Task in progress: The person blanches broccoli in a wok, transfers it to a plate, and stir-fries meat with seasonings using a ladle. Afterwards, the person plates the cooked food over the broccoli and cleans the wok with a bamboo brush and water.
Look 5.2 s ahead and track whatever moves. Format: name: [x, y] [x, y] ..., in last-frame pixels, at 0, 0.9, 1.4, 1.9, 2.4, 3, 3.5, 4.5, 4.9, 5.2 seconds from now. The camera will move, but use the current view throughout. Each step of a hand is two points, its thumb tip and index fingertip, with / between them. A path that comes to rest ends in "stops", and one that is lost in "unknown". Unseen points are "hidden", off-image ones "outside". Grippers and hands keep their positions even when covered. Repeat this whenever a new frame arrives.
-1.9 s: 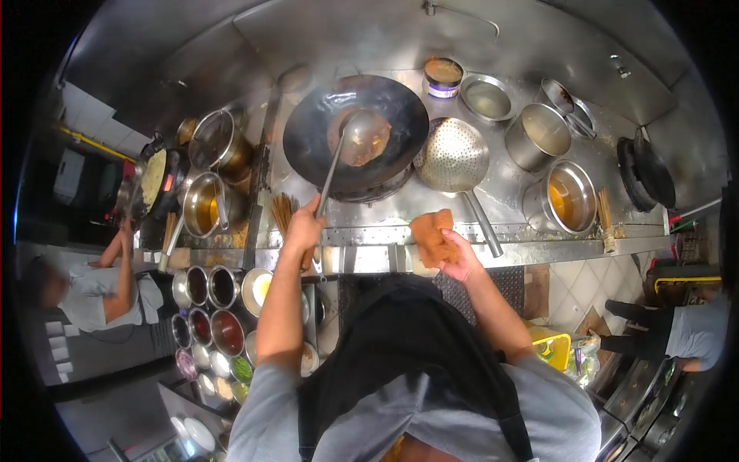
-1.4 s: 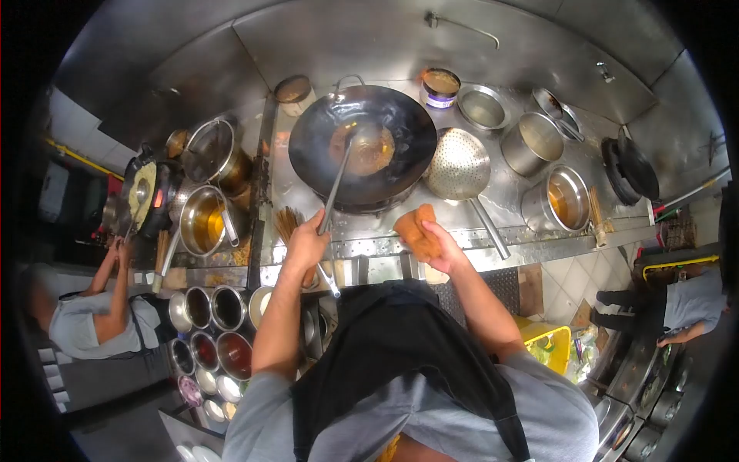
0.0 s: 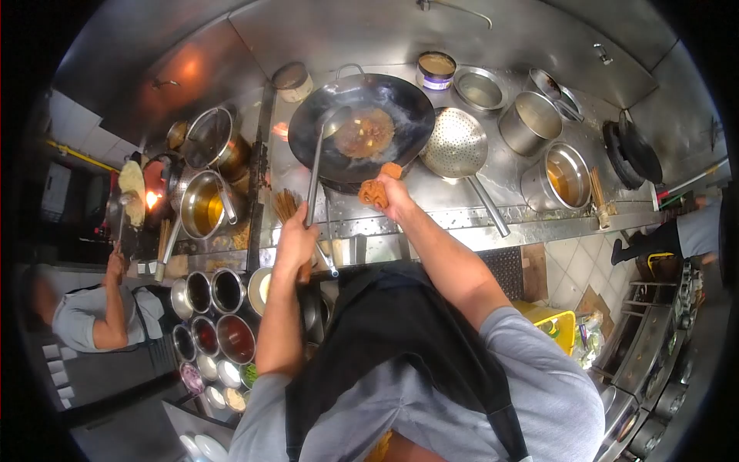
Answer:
long steel ladle with wooden grip: [318, 162] [321, 149] [337, 157] [333, 152] [330, 177] [329, 187] [328, 186] [337, 173] [308, 166] [326, 170]
large black wok: [361, 129] [361, 131] [361, 127] [361, 128] [366, 138] [359, 141] [365, 146] [366, 151] [371, 144] [376, 140]
orange cloth: [378, 188] [379, 190] [379, 187] [378, 187] [383, 194] [380, 201] [389, 212] [393, 236] [401, 209] [411, 230]
left hand: [311, 223]/[301, 200] [311, 203]/[306, 180] [313, 216]/[311, 192] [320, 201]/[317, 178] [286, 238]/[288, 206] [299, 255]/[298, 223] [293, 266]/[290, 233] [317, 250]/[312, 218] [286, 234]/[284, 208] [319, 216]/[320, 201]
right hand: [375, 175]/[372, 177] [378, 177]/[373, 178] [377, 174]/[375, 175] [379, 173]/[372, 176] [380, 178]/[377, 179] [377, 185]/[373, 188] [389, 197]/[385, 198] [389, 223]/[379, 221] [400, 193]/[395, 197] [410, 224]/[413, 210]

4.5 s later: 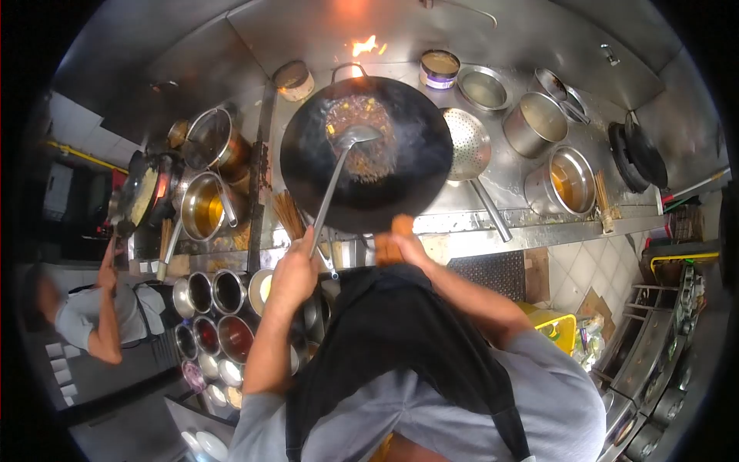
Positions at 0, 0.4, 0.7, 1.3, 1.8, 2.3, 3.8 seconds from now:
long steel ladle with wooden grip: [335, 179] [305, 173] [323, 178] [369, 174] [329, 188] [385, 200] outside
large black wok: [366, 154] [370, 148] [375, 144] [376, 143] [375, 146] [389, 163] [387, 149]
orange cloth: [393, 241] [400, 215] [410, 237] [406, 212] [417, 245] [435, 249] [446, 209]
left hand: [315, 257]/[309, 225] [283, 243]/[281, 215] [315, 226]/[316, 210] [349, 208]/[359, 202] [310, 242]/[320, 220] [346, 259]/[364, 237] outside
right hand: [388, 229]/[379, 225] [399, 200]/[394, 202] [410, 231]/[413, 216] [404, 205]/[396, 207] [415, 235]/[417, 220] [433, 234]/[425, 231] [441, 198]/[432, 203]

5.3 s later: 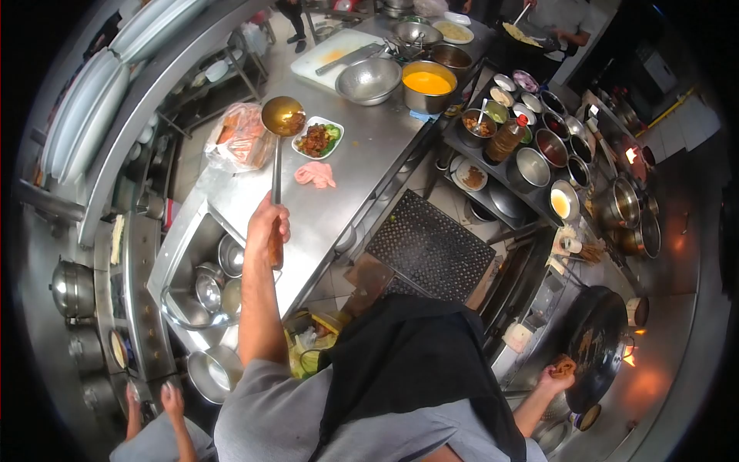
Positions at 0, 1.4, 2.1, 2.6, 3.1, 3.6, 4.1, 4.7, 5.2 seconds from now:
long steel ladle with wooden grip: [278, 167] [616, 265] [561, 434] [589, 431] [615, 365] [634, 426] [618, 444] [622, 439] [558, 441]
large black wok: [593, 349] [605, 336] stops
orange cloth: [562, 367] [580, 335] [427, 396] [406, 419] [431, 412] [412, 409] [376, 383] [385, 410] [337, 377]
left hand: [281, 207]/[276, 188] [566, 280]/[577, 265] [547, 430]/[545, 430] [587, 421]/[583, 425] [610, 346]/[608, 345] [616, 407]/[627, 406] [624, 409]/[630, 409] [625, 406]/[631, 413] [544, 435]/[543, 434]
right hand: [573, 369]/[572, 358] [595, 336]/[584, 331] [439, 415]/[436, 406] [425, 427]/[420, 422] [444, 412]/[441, 409] [427, 418]/[422, 416] [390, 394]/[384, 391] [399, 422]/[392, 415] [353, 385]/[345, 381]

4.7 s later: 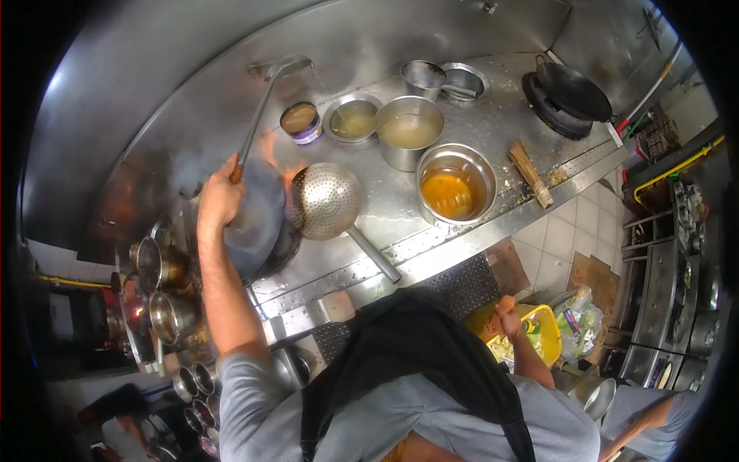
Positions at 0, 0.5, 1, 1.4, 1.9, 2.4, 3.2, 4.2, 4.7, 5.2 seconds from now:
long steel ladle with wooden grip: [261, 112] [349, 138] [326, 155] [226, 253] [203, 307] [288, 179] [339, 145] [189, 333] [184, 300] [205, 283]
orange cloth: [499, 315] [513, 350] [486, 326] [334, 299] [329, 301] stops
bamboo brush with white handle: [229, 318] [229, 318] [229, 318] [229, 318] [229, 318] [229, 318] [229, 318] [229, 318] [229, 318] [264, 239]
left hand: [240, 180]/[234, 152] [361, 163]/[362, 162] [321, 173]/[321, 176] [230, 286]/[233, 280] [216, 360]/[213, 339] [308, 236]/[292, 219] [334, 155]/[334, 160] [205, 340]/[201, 343] [199, 332]/[197, 308] [221, 326]/[218, 306]
right hand: [497, 302]/[497, 303] [506, 341]/[510, 342] [476, 322]/[488, 307] [326, 300]/[329, 284] [352, 313]/[362, 293] [489, 324]/[502, 316] [494, 336]/[504, 328] [233, 353]/[234, 347] [223, 337]/[226, 333] [266, 291]/[269, 263]

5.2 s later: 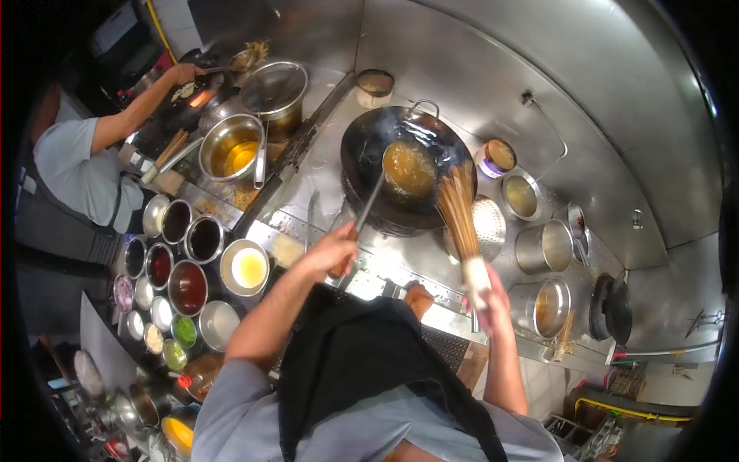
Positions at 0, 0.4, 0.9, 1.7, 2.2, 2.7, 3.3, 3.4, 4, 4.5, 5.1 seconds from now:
long steel ladle with wooden grip: [376, 194] [385, 213] [384, 211] [395, 227] [390, 218] [380, 195] [358, 205] [356, 204] [351, 203] [345, 198] [357, 179]
bamboo brush with white handle: [464, 229] [431, 182] [436, 180] [429, 178] [435, 187] [464, 157] [445, 163] [443, 191] [436, 178] [440, 191] [447, 193]
left hand: [355, 248]/[351, 219] [362, 250]/[364, 244] [366, 248]/[367, 232] [362, 257]/[371, 258] [374, 256]/[377, 255] [342, 258]/[345, 222] [287, 223]/[281, 224] [285, 224]/[278, 226] [277, 216]/[274, 215] [270, 226]/[268, 224] [296, 247]/[299, 242]
right hand: [485, 288]/[477, 260] [447, 201]/[450, 186] [449, 200]/[451, 180] [444, 190]/[448, 174] [452, 204]/[452, 183] [479, 188]/[490, 171] [463, 194]/[472, 180] [462, 205]/[471, 191] [459, 206]/[465, 189] [463, 203]/[468, 193] [454, 229]/[467, 218]

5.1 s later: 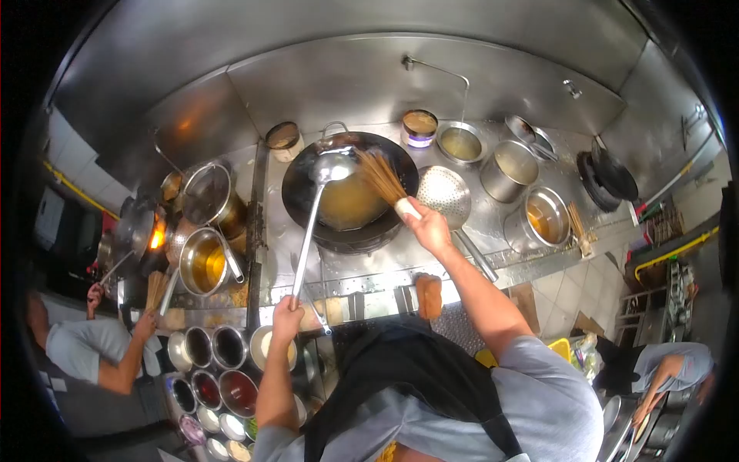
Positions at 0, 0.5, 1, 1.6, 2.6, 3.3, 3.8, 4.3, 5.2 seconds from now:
long steel ladle with wooden grip: [312, 225] [324, 221] [436, 191] [549, 228] [543, 230] stops
bamboo brush with white handle: [389, 187] [448, 217] [549, 245] [593, 263] [331, 183] [381, 200] [391, 195] [396, 196] [381, 163]
perforated steel skimmer: [442, 201] [442, 201] [442, 201] [442, 201] [449, 202] [454, 189] stops
left hand: [299, 308]/[299, 303] [326, 280]/[325, 269] [429, 270]/[418, 241] [538, 268]/[538, 248] [342, 242]/[318, 216] [365, 220]/[367, 206] [377, 218]/[376, 198] [379, 219]/[378, 197] [379, 187]/[370, 170]
right hand: [407, 213]/[413, 197] [462, 250]/[470, 235] [551, 280]/[555, 269] [586, 304]/[593, 293] [465, 271]/[473, 268] [361, 250]/[362, 237] [359, 249]/[363, 250] stops

